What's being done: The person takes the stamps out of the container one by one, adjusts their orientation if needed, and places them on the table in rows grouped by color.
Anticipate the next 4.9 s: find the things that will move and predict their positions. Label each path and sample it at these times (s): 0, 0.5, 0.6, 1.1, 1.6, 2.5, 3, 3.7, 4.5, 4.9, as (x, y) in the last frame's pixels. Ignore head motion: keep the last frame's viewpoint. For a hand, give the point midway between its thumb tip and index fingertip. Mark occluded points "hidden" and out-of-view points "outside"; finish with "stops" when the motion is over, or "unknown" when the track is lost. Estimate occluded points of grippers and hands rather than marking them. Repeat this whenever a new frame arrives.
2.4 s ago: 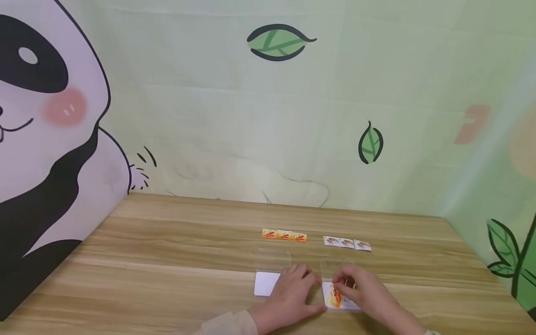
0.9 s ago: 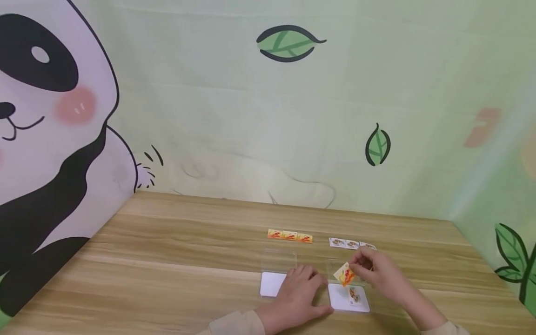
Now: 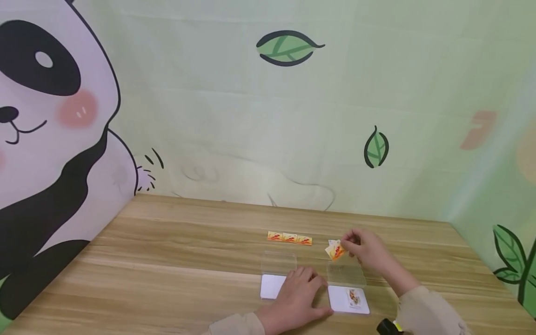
yellow and red stamp: (335, 251) (331, 246) (330, 245) (328, 242) (324, 241) (320, 243) stops
right hand: (333, 238) (327, 233) (327, 233) (327, 231) (324, 232) (321, 235) (321, 236) (321, 235) (326, 232) (327, 237)

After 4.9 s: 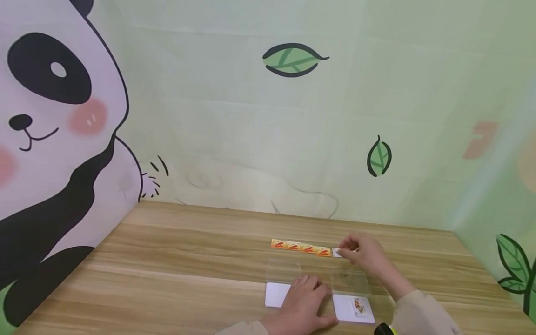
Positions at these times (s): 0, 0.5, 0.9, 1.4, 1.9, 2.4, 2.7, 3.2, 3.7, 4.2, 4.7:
right hand: (331, 244) (335, 254) (338, 263) (342, 273) (347, 282) (348, 291) stops

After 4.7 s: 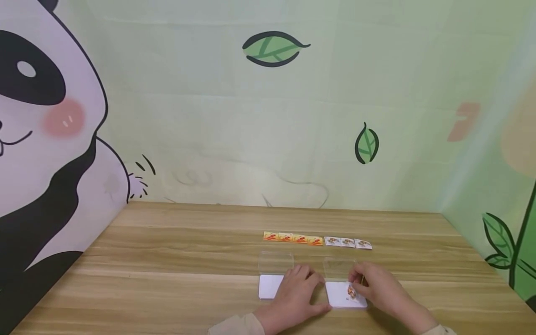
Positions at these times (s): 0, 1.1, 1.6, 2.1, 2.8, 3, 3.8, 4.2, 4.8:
white stamp with brown figure: (352, 292) (351, 281) (351, 279) (354, 273) (357, 258) (359, 255) (367, 244) (369, 242) (374, 240)
right hand: (342, 276) (345, 265) (345, 264) (348, 259) (352, 247) (355, 244) (362, 236) (366, 234) (370, 232)

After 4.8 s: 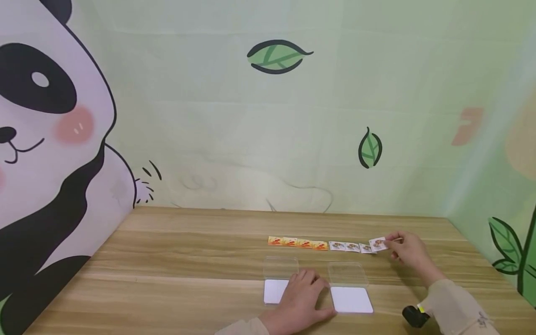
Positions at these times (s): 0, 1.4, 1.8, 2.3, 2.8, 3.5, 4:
left hand: (325, 289) (325, 290) (326, 290) (325, 290) (326, 290) (325, 290) (319, 276)

